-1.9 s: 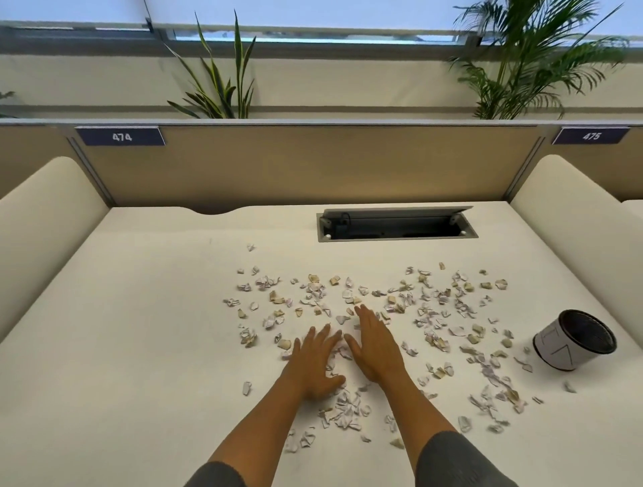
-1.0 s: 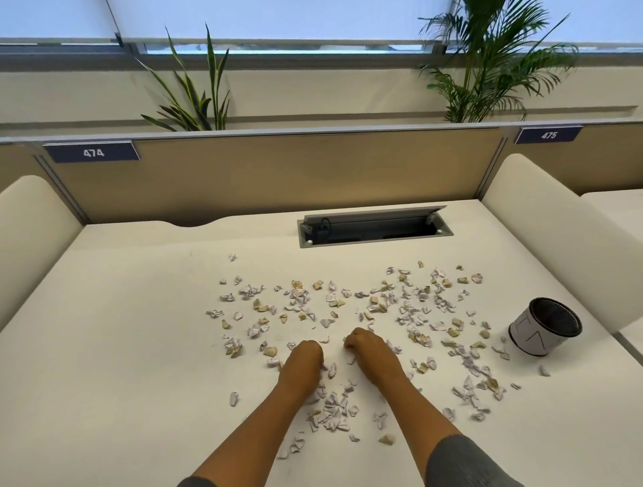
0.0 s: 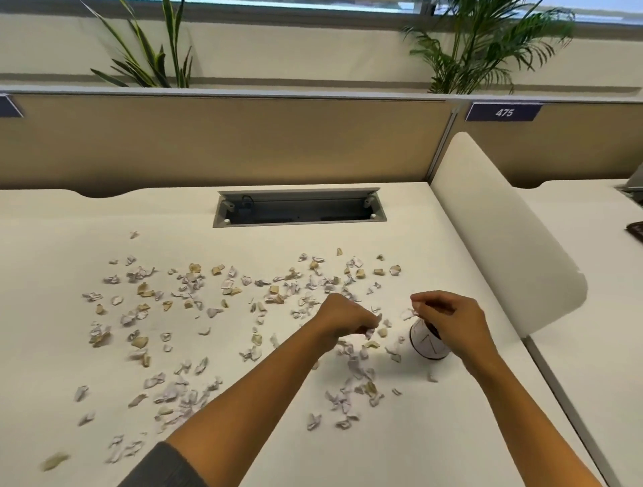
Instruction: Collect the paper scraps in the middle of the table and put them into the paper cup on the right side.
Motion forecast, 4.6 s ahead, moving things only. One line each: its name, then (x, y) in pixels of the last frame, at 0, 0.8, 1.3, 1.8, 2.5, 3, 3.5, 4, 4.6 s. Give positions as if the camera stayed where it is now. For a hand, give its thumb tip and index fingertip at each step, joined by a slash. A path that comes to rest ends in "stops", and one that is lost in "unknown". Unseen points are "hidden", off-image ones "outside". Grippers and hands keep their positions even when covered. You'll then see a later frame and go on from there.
bunch of paper scraps: (372, 323) (446, 329) hidden hidden hidden hidden hidden hidden hidden
bunch of paper scraps: (413, 311) (452, 335) hidden hidden hidden hidden hidden hidden hidden
bunch of paper scraps: hidden hidden hidden (335, 343) (325, 344) (362, 335) (445, 326) (448, 332) hidden
bunch of paper scraps: (356, 351) (356, 351) (356, 351) (373, 346) (358, 363) (445, 314) hidden hidden hidden
bunch of paper scraps: (350, 399) (350, 399) (350, 399) (350, 399) (350, 399) (350, 399) (350, 399) (350, 399) (367, 390)
left hand: (374, 327)/(365, 325) (418, 302)/(433, 295) (363, 344)/(357, 313) (327, 356)/(340, 349) (323, 348)/(327, 345) (362, 339)/(363, 332) (442, 322)/(442, 315) (423, 310)/(443, 304) (380, 396)/(387, 383)
right hand: (416, 306)/(412, 299) (480, 300)/(467, 291) (396, 321)/(387, 309) (363, 349)/(370, 324) (360, 359)/(353, 359) (449, 315)/(446, 308) (471, 316)/(468, 308) (478, 325)/(475, 315) (437, 385)/(427, 371)

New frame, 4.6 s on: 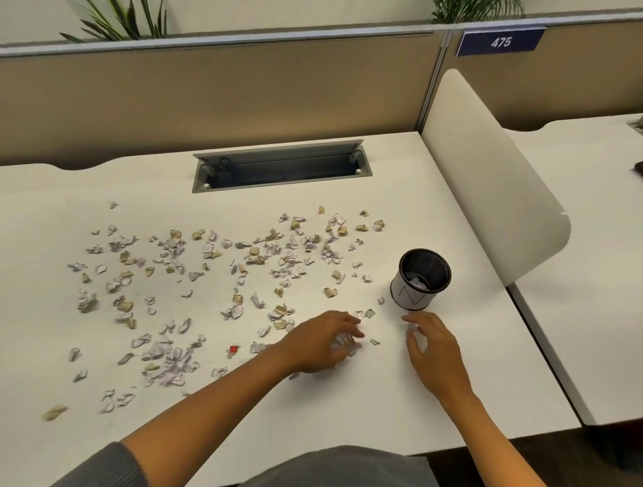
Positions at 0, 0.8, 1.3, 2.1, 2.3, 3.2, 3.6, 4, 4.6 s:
bunch of paper scraps: (345, 341) (314, 345) (302, 341) (313, 324) (325, 312) (419, 279) hidden hidden hidden
bunch of paper scraps: hidden (324, 368) (326, 359) (415, 266) (414, 275) (423, 282) hidden hidden hidden
bunch of paper scraps: hidden hidden hidden (352, 312) (352, 312) (352, 312) (352, 312) (352, 312) (338, 309)
left hand: (353, 346)/(362, 334) (309, 358)/(318, 355) (298, 346)/(308, 342) (320, 323)/(324, 321) (333, 313)/(334, 313) (413, 247)/(421, 245) (353, 259)/(360, 254) (331, 304)/(340, 272) (325, 317)/(339, 295)
right hand: (412, 334)/(403, 321) (340, 345)/(344, 320) (322, 362)/(320, 356) (414, 267)/(413, 264) (425, 266)/(428, 259) (451, 265)/(445, 262) (394, 274)/(387, 268) (364, 302)/(360, 277) (342, 322)/(344, 297)

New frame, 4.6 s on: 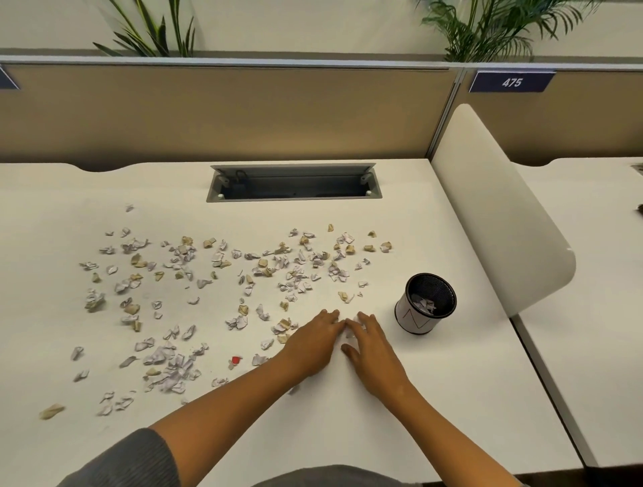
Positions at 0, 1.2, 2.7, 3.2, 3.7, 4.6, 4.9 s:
bunch of paper scraps: (343, 327) (348, 330) (346, 333) (393, 305) (427, 298) hidden hidden
left hand: (329, 334)/(344, 313) (362, 332)/(364, 326) (344, 334)/(351, 322) (317, 338)/(315, 319) (310, 330)/(309, 320) (334, 359)/(336, 359) (332, 359)/(331, 366)
right hand: (346, 341)/(349, 315) (353, 327)/(346, 326) (343, 324)/(331, 323) (395, 288)/(378, 283) (453, 263)/(424, 271) (373, 372)/(375, 354) (375, 365)/(370, 361)

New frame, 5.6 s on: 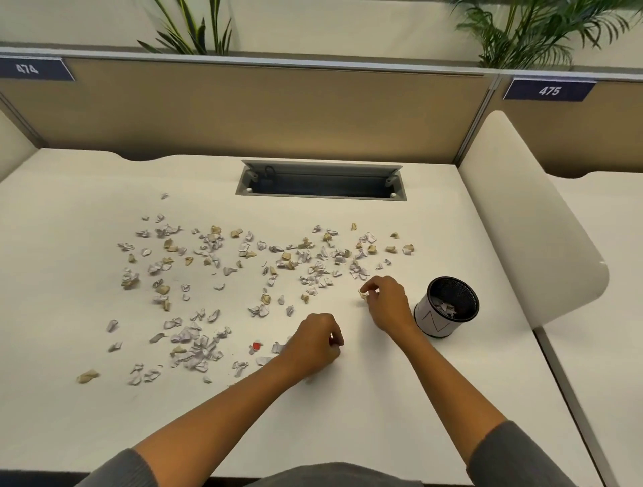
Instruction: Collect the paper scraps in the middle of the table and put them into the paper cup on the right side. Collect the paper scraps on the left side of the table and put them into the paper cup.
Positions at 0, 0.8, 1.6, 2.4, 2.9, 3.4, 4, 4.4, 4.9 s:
bunch of paper scraps: (367, 293) (327, 289) (314, 303) (449, 288) (450, 305) hidden hidden hidden hidden
bunch of paper scraps: (335, 340) (258, 282) (265, 290) (354, 276) (437, 284) (446, 305) hidden hidden hidden
bunch of paper scraps: hidden hidden hidden hidden (324, 268) (324, 268) (322, 257) (316, 268) (311, 264)
left hand: (331, 341)/(339, 343) (265, 283)/(269, 277) (274, 293)/(278, 287) (361, 281)/(367, 278) (436, 285)/(446, 285) (379, 281)/(390, 275) (319, 282)/(330, 260) (312, 277)/(315, 283) (308, 271)/(314, 272)
right hand: (377, 291)/(364, 291) (322, 290)/(329, 287) (314, 304)/(312, 305) (450, 285)/(444, 279) (473, 285)/(461, 278) (461, 283)/(450, 274) (367, 267)/(361, 261) (351, 266)/(350, 257) (320, 269)/(327, 251)

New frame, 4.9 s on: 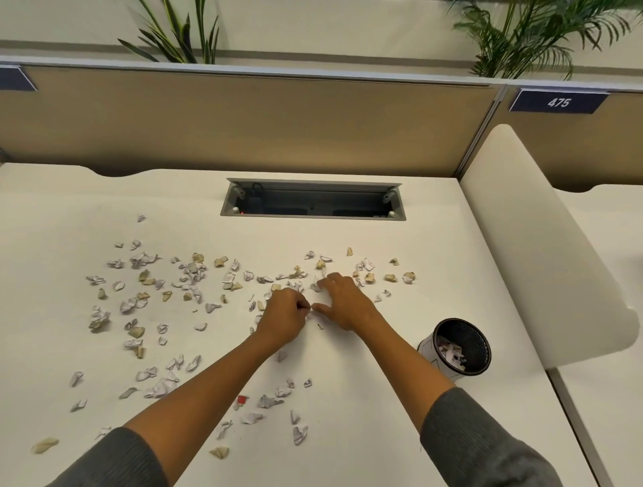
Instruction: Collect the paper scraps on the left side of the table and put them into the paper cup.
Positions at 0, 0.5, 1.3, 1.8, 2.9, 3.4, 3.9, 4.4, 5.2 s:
bunch of paper scraps: (303, 306) (308, 307) (390, 341) (470, 348) hidden hidden hidden hidden hidden
bunch of paper scraps: (323, 288) (325, 317) (460, 341) (463, 360) hidden hidden hidden hidden hidden
bunch of paper scraps: hidden (356, 305) (356, 305) (356, 305) (358, 300) (345, 309) (323, 304) (326, 315) (379, 334)
bunch of paper scraps: (364, 271) (364, 271) (364, 271) (364, 271) (364, 271) (366, 275) (352, 275) (350, 308) (452, 338)
left hand: (301, 308)/(307, 309) (308, 310)/(313, 310) (385, 331)/(388, 330) (455, 338)/(460, 339) (350, 323)/(368, 297) (338, 317)/(341, 320) (310, 300)/(319, 305) (319, 313)/(324, 315) (374, 333)/(377, 335)
right hand: (314, 305)/(321, 283) (331, 323)/(327, 325) (462, 328)/(458, 328) (483, 335)/(475, 331) (408, 289)/(408, 272) (364, 281)/(369, 265) (353, 283)/(349, 266) (357, 310)/(349, 310) (460, 341)/(454, 330)

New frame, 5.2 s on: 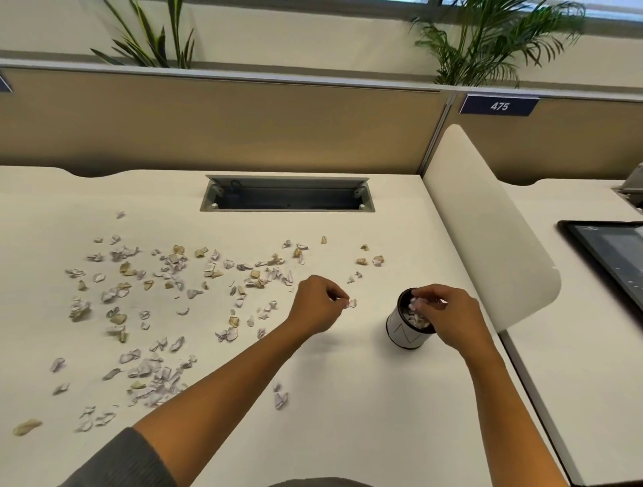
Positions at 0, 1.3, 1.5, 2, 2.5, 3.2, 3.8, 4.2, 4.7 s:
bunch of paper scraps: (256, 279) (256, 279) (261, 274) (260, 291) (252, 281) (253, 286) (269, 299) (287, 304) (346, 298)
bunch of paper scraps: hidden hidden (283, 273) (283, 273) (280, 269) (278, 287) (301, 321) (366, 296) (420, 309)
left hand: (345, 302)/(348, 303) (294, 294)/(295, 276) (272, 292)/(271, 266) (251, 300)/(260, 300) (252, 279)/(256, 277) (257, 286)/(260, 282) (277, 301)/(280, 296) (295, 307)/(299, 304) (354, 304)/(357, 301)
right hand: (419, 303)/(414, 293) (386, 275)/(378, 270) (365, 275)/(357, 270) (323, 286)/(313, 283) (287, 269)/(282, 260) (280, 302)/(275, 293) (304, 318)/(298, 320) (372, 297)/(368, 295) (426, 308)/(419, 300)

